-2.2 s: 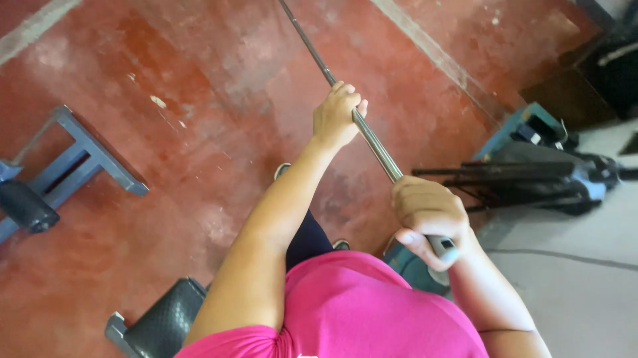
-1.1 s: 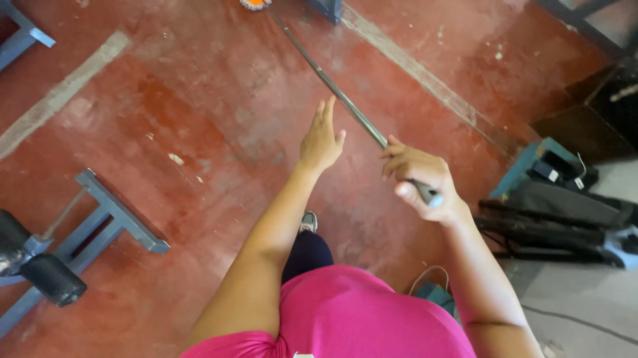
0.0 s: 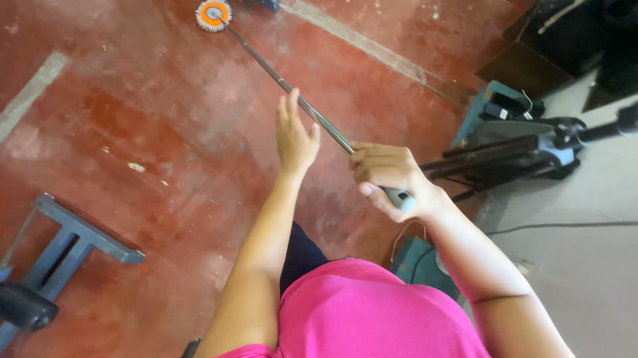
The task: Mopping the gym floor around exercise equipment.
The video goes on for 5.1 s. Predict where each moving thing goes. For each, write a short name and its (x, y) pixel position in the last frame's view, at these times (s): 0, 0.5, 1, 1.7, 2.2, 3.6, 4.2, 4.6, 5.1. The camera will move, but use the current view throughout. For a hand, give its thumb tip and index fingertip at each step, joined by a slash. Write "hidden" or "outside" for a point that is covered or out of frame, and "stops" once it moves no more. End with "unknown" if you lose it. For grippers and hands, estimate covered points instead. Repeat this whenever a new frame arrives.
spin mop with steel handle and orange head: (315, 114) (422, 250) (319, 122) (279, 64) (386, 232) (312, 82) (444, 258) (458, 349) outside
left hand: (316, 127)/(295, 89) (408, 186)/(394, 209) (329, 94)/(321, 113) (305, 55)/(293, 75) (389, 178)/(374, 198) (341, 87)/(326, 89) (430, 202)/(414, 213) (416, 256)/(411, 276) (401, 283)/(396, 297)
right hand: (361, 184)/(364, 193) outside (356, 219)/(375, 223) (290, 109)/(307, 137) outside (282, 135)/(307, 160) outside outside outside

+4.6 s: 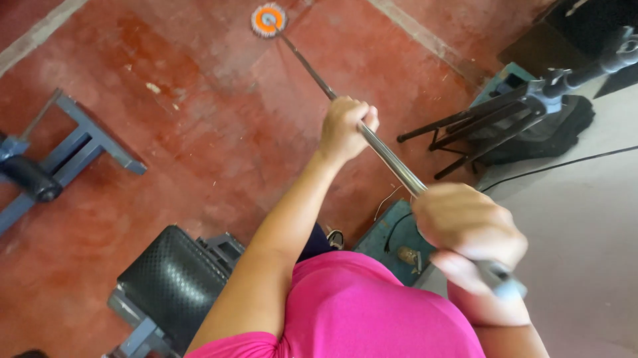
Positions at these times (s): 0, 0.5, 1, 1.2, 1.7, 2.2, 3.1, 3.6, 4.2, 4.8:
spin mop with steel handle and orange head: (373, 139) (353, 162) (352, 178) (398, 214) (322, 192) (408, 204) (360, 71) outside outside outside
left hand: (369, 111)/(360, 128) (349, 129)/(343, 144) (352, 143)/(341, 151) (396, 192)/(385, 201) (315, 157)/(312, 156) (408, 161)/(398, 178) (349, 138)/(348, 105) (238, 85)/(241, 78) (228, 2)/outside outside
right hand: (431, 261)/(440, 264) (434, 310)/(433, 272) (423, 285)/(410, 280) outside/(564, 351) (358, 286)/(367, 287) (496, 357)/(514, 357) (347, 150)/(361, 160) outside/(298, 6) outside outside

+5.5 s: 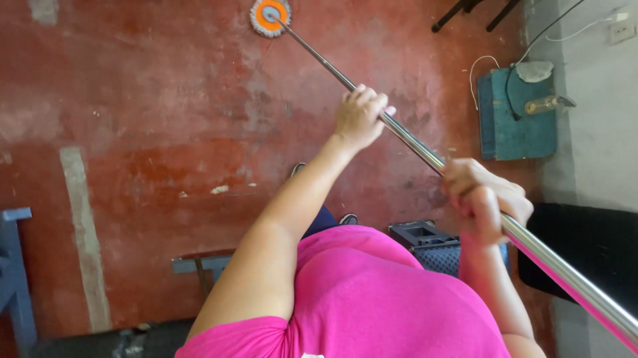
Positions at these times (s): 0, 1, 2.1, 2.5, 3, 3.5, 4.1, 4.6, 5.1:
spin mop with steel handle and orange head: (404, 133) (386, 91) (431, 185) (439, 192) (384, 87) (370, 57) (437, 209) (431, 210) (394, 83)
left hand: (390, 107)/(381, 108) (387, 79)/(371, 80) (404, 152)/(400, 149) (414, 156)/(407, 154) (375, 76)/(369, 73) (364, 53)/(361, 52) (416, 165)/(409, 161) (412, 164)/(404, 161) (386, 69)/(383, 67)
right hand: (467, 194)/(472, 218) (411, 143)/(421, 163) (485, 294)/(493, 306) (505, 310)/(498, 312) (404, 110)/(404, 134) (375, 64)/(379, 94) (489, 331)/(481, 332) (466, 321)/(467, 323) (402, 103)/(410, 125)

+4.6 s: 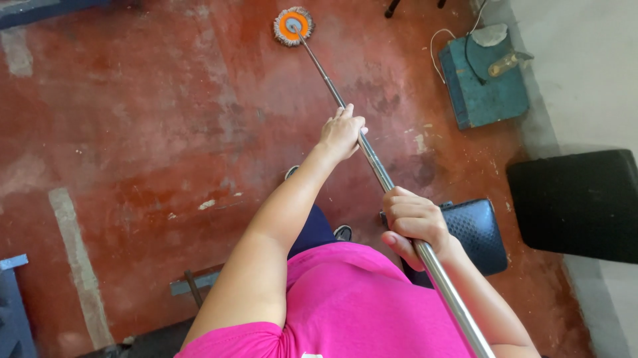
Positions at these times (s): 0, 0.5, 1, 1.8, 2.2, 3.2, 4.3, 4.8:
spin mop with steel handle and orange head: (375, 161) (323, 52) (332, 46) (424, 170) (393, 75) (402, 84) (405, 20) outside
left hand: (365, 131)/(359, 131) (327, 49)/(325, 48) (330, 47)/(332, 47) (408, 142)/(399, 138) (386, 68)/(379, 67) (390, 80)/(387, 78) (408, 35)/(395, 26) outside
right hand: (382, 234)/(397, 244) (300, 47)/(318, 71) (319, 45)/(329, 70) (459, 246)/(461, 259) (402, 83)/(409, 107) (412, 89)/(417, 115) (398, 19)/(411, 39) outside

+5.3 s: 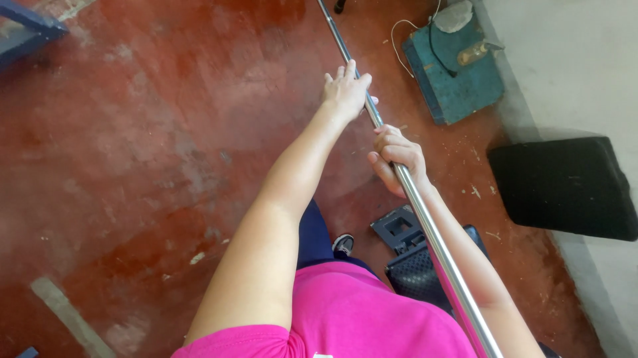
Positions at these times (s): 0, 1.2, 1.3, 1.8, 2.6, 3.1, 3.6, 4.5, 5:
spin mop with steel handle and orange head: (374, 113) (384, 101) (377, 82) (369, 117) (432, 352) (437, 290) (432, 191) (426, 348) (433, 276)
left hand: (374, 98)/(364, 86) (384, 89)/(374, 80) (377, 75)/(368, 65) (372, 100)/(363, 90) (429, 302)/(417, 291) (435, 251)/(426, 246) (429, 164)/(422, 161) (424, 291)/(416, 286) (431, 239)/(426, 230)
right hand: (371, 154)/(385, 168) (378, 138)/(394, 155) (369, 115)/(385, 133) (358, 153)/(375, 170) outside outside (425, 242)/(438, 260) outside (428, 351)/outside

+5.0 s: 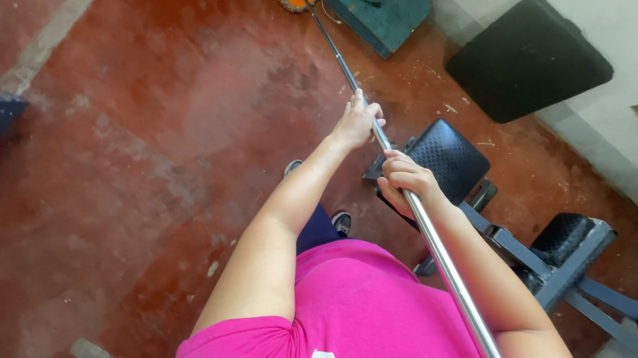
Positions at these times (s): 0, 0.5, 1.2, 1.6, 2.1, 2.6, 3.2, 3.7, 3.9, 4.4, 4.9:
spin mop with steel handle and orange head: (382, 138) (363, 47) (377, 91) (377, 186) (328, 251) (435, 213) (400, 242) (484, 214) (469, 191) (297, 247) (122, 323)
left hand: (384, 124)/(376, 119) (370, 51)/(362, 47) (386, 81)/(366, 79) (364, 148)/(354, 153) (304, 211)/(298, 217) (416, 173)/(406, 178) (362, 208)/(359, 218) (453, 182)/(449, 184) (436, 155)/(429, 159) (267, 210)/(270, 213) (123, 283)/(132, 289)
right hand: (377, 177)/(398, 194) (344, 51)/(360, 71) (372, 135)/(394, 140) (401, 263)/(421, 255) (366, 329)/(383, 314) (473, 300)/(492, 305) (469, 303)/(490, 301) (602, 298)/(601, 306) outside/(613, 278) (420, 318)/(414, 284) outside

